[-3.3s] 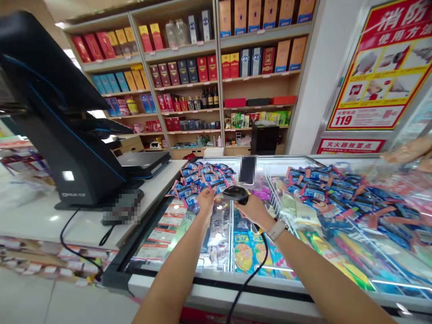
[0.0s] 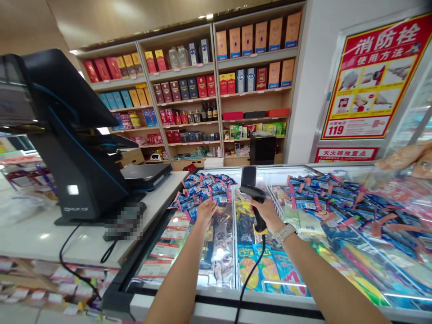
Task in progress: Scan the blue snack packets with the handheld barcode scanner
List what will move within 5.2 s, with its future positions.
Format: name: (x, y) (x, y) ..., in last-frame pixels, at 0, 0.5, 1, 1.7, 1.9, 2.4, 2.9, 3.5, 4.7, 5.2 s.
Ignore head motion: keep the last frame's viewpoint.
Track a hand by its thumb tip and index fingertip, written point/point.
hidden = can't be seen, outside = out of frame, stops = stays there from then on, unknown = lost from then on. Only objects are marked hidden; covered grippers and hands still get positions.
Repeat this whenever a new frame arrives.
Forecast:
black handheld barcode scanner: (256, 203) (237, 205) (297, 198) (313, 198) (289, 193) (245, 207) (253, 208) (237, 206) hidden (263, 201)
blue snack packet: (221, 199) (217, 199) (264, 189) (296, 186) hidden hidden hidden hidden hidden hidden
blue snack packet: hidden hidden hidden hidden hidden (224, 203) (236, 207) (218, 203) hidden hidden
left hand: (218, 199)/(215, 201) (216, 199)/(212, 199) (259, 192)/(256, 192) (283, 186)/(285, 178) (249, 182)/(252, 176) (226, 204)/(226, 199) (232, 199)/(233, 209) (218, 197)/(214, 206) (287, 191)/(286, 192) (227, 193)/(229, 191)
right hand: (247, 200)/(251, 204) (235, 212)/(242, 223) (294, 188)/(293, 192) (315, 192)/(313, 190) (287, 185)/(286, 184) (239, 202)/(242, 202) (244, 203)/(250, 204) (235, 216)/(241, 217) unknown

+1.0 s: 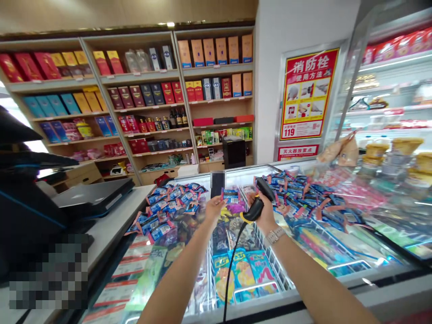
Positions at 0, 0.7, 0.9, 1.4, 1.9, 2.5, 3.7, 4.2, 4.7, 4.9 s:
black handheld barcode scanner: (259, 201) (273, 198) (252, 197) (214, 219) (222, 218) (204, 221) hidden (231, 209) (185, 227) (198, 221)
blue snack packet: (231, 197) (259, 188) hidden hidden hidden hidden hidden hidden hidden hidden
blue snack packet: hidden hidden hidden (193, 218) (204, 221) (185, 220) hidden hidden hidden hidden
blue snack packet: hidden hidden hidden hidden hidden hidden hidden hidden (168, 234) (182, 220)
left hand: (227, 200)/(224, 200) (249, 190)/(250, 183) (218, 191)/(220, 185) (195, 219)/(195, 213) (199, 213)/(202, 224) (185, 214)/(181, 224) (254, 194)/(253, 195) (195, 206)/(198, 203) (166, 238)/(167, 229) (180, 221)/(177, 215)
right hand: (256, 192)/(255, 195) (274, 192)/(272, 191) (250, 190)/(249, 189) (207, 215)/(211, 213) (212, 215)/(218, 215) (203, 232)/(208, 232) unknown

